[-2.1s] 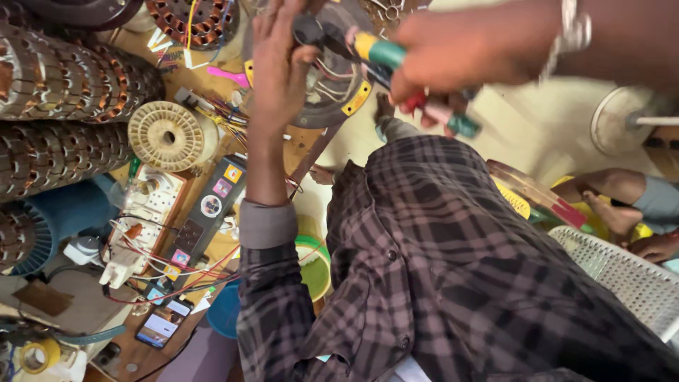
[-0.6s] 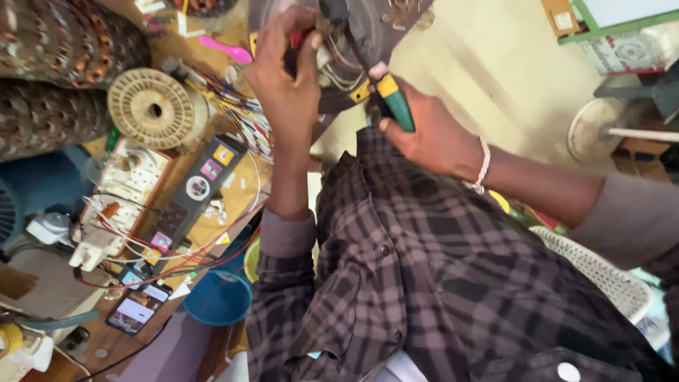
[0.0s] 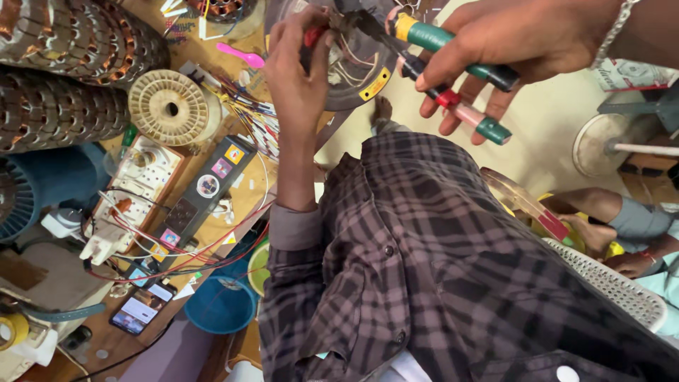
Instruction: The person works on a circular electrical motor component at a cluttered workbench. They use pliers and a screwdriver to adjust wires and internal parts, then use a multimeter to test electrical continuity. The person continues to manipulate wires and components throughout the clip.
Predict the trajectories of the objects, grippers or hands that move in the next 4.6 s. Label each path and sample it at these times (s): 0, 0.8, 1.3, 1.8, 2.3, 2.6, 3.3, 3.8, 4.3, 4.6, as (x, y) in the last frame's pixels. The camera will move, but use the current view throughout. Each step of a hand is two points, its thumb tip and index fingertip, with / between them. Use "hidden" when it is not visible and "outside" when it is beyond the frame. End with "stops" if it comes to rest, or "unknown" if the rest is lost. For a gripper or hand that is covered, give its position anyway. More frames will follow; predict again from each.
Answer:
pliers with green and red taped handles: (419, 55) (419, 56) (396, 94) (421, 70) (409, 88) (419, 66) (387, 72) (368, 75) (372, 87) (369, 94)
grey fan motor with yellow tabs: (334, 48) (331, 52) (352, 61) (346, 58) (348, 64) (343, 65) (325, 50) (311, 42) (317, 47) (317, 48)
left hand: (328, 35)/(315, 12) (333, 41)/(320, 14) (337, 36)/(321, 21) (335, 40)/(319, 17) (335, 42)/(319, 23) (332, 47)/(312, 24) (319, 54)/(300, 33) (302, 51)/(285, 22) (305, 62)/(293, 39) (308, 66)/(288, 40)
right hand: (422, 80)/(428, 92) (422, 79)/(439, 101) (388, 137)/(383, 98) (419, 95)/(423, 112) (401, 126)/(404, 122) (424, 104)/(417, 107) (385, 105)/(391, 120) (367, 119)/(360, 63) (376, 129)/(367, 112) (368, 139)/(370, 123)

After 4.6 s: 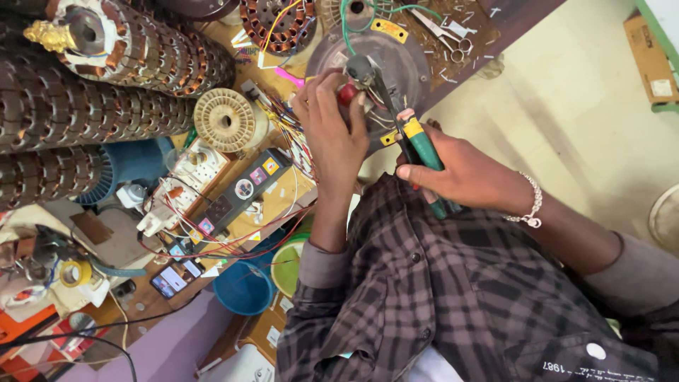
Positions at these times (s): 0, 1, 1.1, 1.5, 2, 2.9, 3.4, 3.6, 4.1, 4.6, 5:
pliers with green and red taped handles: (408, 132) (413, 128) (414, 126) (409, 127) (401, 132) (418, 132) (437, 138) (446, 121) (496, 41) outside outside
grey fan motor with yellow tabs: (369, 85) (364, 91) (363, 92) (354, 93) (350, 95) (378, 81) (382, 75) (381, 71) (361, 79) (370, 91) (382, 75)
left hand: (358, 98)/(345, 75) (353, 105)/(336, 92) (351, 105)/(336, 93) (347, 103)/(331, 89) (334, 99)/(329, 85) (359, 97)/(341, 82) (353, 88)/(334, 60) (342, 82)/(336, 66) (331, 86)/(317, 73) (330, 70)/(321, 62) (325, 79)/(317, 74)
right hand: (399, 173)/(405, 157) (436, 173)/(407, 105) (439, 174)/(405, 106) (433, 174)/(398, 102) (405, 167)/(395, 101) (420, 165)/(416, 108) (456, 166)/(425, 107) (470, 159)/(444, 92) (510, 72)/(502, 20) (408, 88)/(389, 67) (380, 78)/(374, 53)

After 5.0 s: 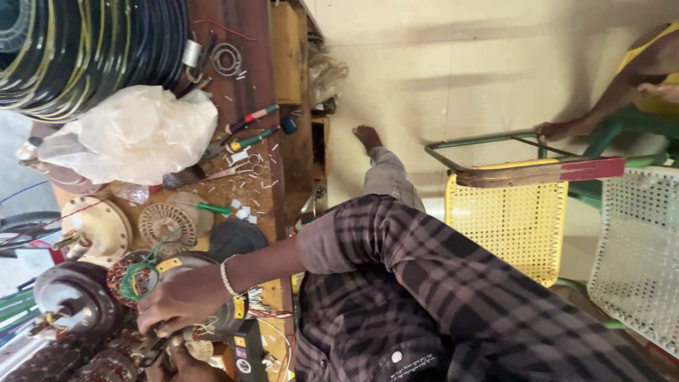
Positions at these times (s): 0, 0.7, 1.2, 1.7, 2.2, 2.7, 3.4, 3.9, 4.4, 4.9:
grey fan motor with yellow tabs: (195, 297) (187, 304) (193, 307) (191, 309) (185, 320) (179, 318) (171, 321) (174, 319) (177, 323) (178, 303)
left hand: (168, 332)/(160, 336) (169, 344)/(168, 346) (179, 344)/(175, 345) (185, 342)/(180, 344) (189, 345)/(177, 347) (184, 330)/(167, 334) (179, 333)/(160, 335) (184, 331)/(167, 336) (178, 334)/(153, 340) (190, 331)/(168, 329)
right hand: (161, 341)/(146, 332) (166, 340)/(150, 327) (168, 335)/(158, 325) (169, 337)/(156, 332) (163, 336)/(157, 323) (172, 322)/(161, 314) (166, 326)/(153, 321) (164, 324)/(152, 321) (173, 315)/(157, 315) (175, 314)/(152, 315)

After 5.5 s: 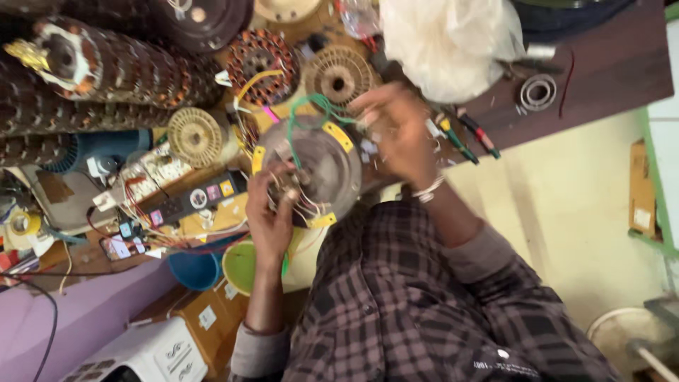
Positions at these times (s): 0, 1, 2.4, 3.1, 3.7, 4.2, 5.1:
grey fan motor with yellow tabs: (308, 172) (307, 177) (314, 201) (316, 201) (314, 210) (312, 201) (316, 201)
left hand: (294, 188)/(285, 165) (291, 200)/(280, 186) (297, 211)/(288, 197) (303, 210)/(294, 195) (307, 222)/(288, 196) (317, 207)/(297, 182) (314, 206)/(299, 182)
right hand: (349, 119)/(349, 102) (323, 31)/(329, 3) (318, 197)/(320, 183) (318, 200)/(317, 184) (318, 203)/(324, 188) (321, 194)/(321, 182) (321, 196)/(329, 186)

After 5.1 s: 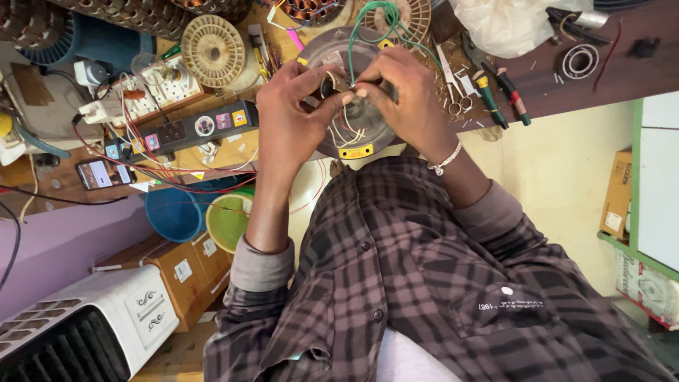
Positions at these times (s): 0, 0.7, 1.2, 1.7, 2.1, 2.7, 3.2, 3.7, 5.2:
grey fan motor with yellow tabs: (350, 93) (359, 92) (358, 95) (359, 89) (359, 90) (358, 90) (362, 93) (360, 95) (383, 82)
slim dark metal hand tool: (380, 87) (382, 92) (385, 87) (388, 76) (386, 80) (384, 88) (382, 92) (379, 96) (368, 73)
left hand: (348, 98)/(337, 65) (354, 101)/(343, 66) (357, 98)/(344, 63) (357, 95)/(347, 57) (357, 93)/(345, 60) (355, 100)/(346, 64) (353, 104)/(343, 66) (355, 105)/(346, 68) (349, 78)/(345, 53)
right hand: (355, 89)/(366, 77) (358, 96)/(370, 78) (368, 90)/(375, 76) (368, 81)/(376, 72) (362, 88)/(369, 71) (363, 97)/(368, 80) (361, 101)/(368, 81) (361, 100)/(363, 82) (370, 89)/(370, 66)

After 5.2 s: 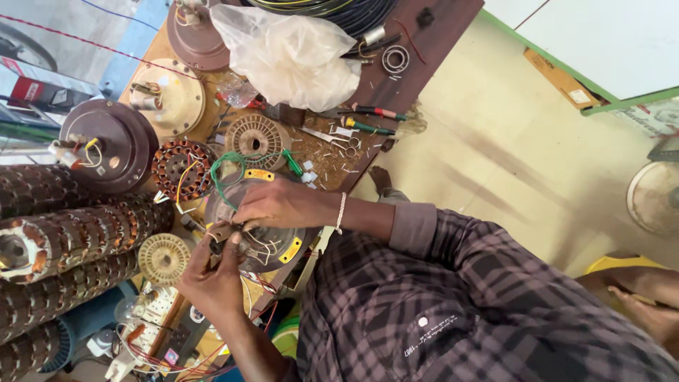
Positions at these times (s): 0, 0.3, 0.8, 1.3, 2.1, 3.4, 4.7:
grey fan motor with yellow tabs: (258, 221) (263, 231) (260, 227) (265, 225) (266, 225) (263, 233) (276, 196)
slim dark metal hand tool: (240, 226) (262, 224) (258, 224) hidden hidden (296, 182) hidden
left hand: (234, 237)/(221, 225) (244, 243)/(218, 237) (242, 239)/(225, 227) (246, 239)/(228, 222) (251, 235)/(231, 227) (243, 256)/(226, 248) (285, 247)/(281, 240)
right hand: (250, 234)/(237, 222) (255, 244)/(241, 229) (253, 235)/(241, 220) (251, 234)/(234, 216) (262, 216)/(258, 214) (300, 168)/(314, 196) (474, 22)/(470, 32)

